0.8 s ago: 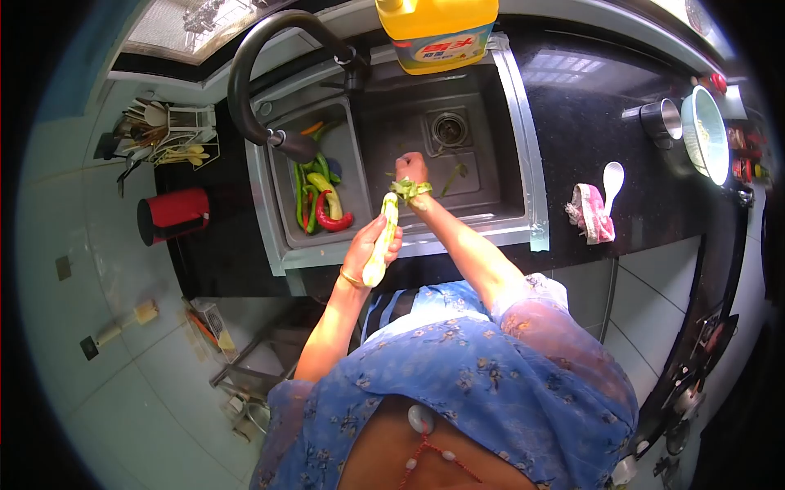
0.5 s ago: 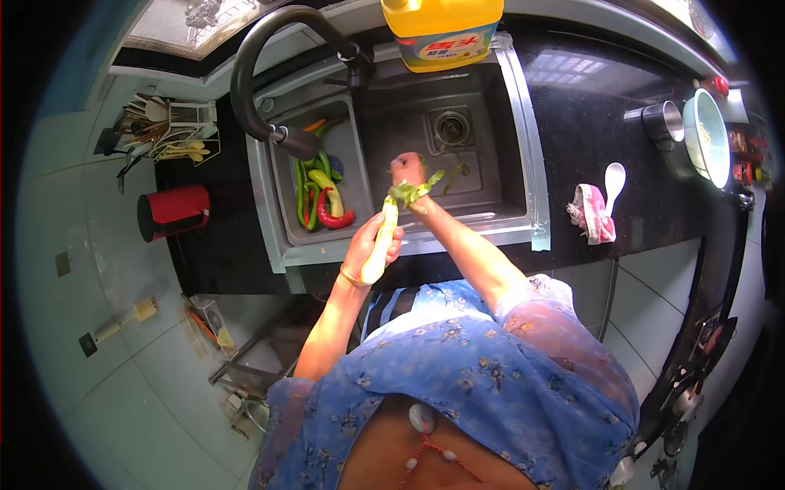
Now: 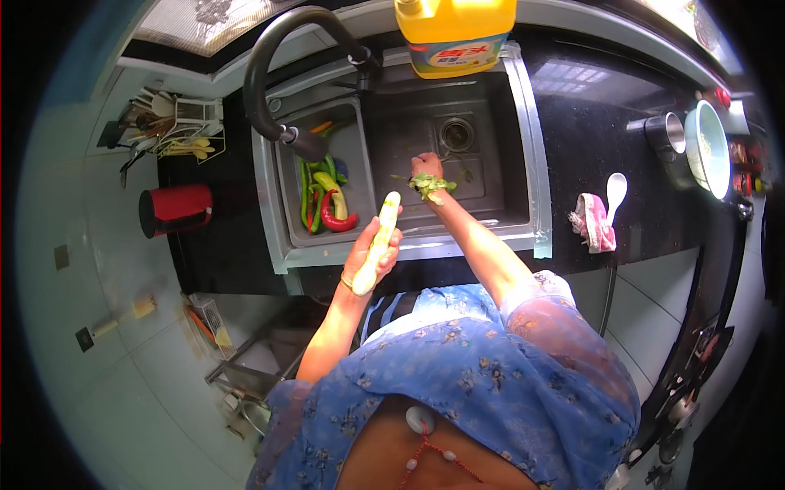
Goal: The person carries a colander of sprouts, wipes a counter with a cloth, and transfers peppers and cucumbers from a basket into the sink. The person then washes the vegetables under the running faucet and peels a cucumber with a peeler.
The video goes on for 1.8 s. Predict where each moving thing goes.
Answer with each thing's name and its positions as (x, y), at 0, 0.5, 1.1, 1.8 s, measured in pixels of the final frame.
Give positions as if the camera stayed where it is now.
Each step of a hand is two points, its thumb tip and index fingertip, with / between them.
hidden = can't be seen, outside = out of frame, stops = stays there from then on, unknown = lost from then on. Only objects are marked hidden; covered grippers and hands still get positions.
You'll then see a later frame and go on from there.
peeled pale cucumber: (379, 243) (260, 262) (248, 237) (248, 237)
vegetable peeler: (407, 180) (447, 189) (442, 192) (447, 197)
left hand: (371, 218)/(396, 214) (261, 250)/(249, 244) (286, 209)/(285, 199) (327, 197)/(332, 187)
right hand: (413, 157)/(420, 155) (449, 168)/(459, 160) (435, 172)/(444, 164) (439, 178)/(445, 172)

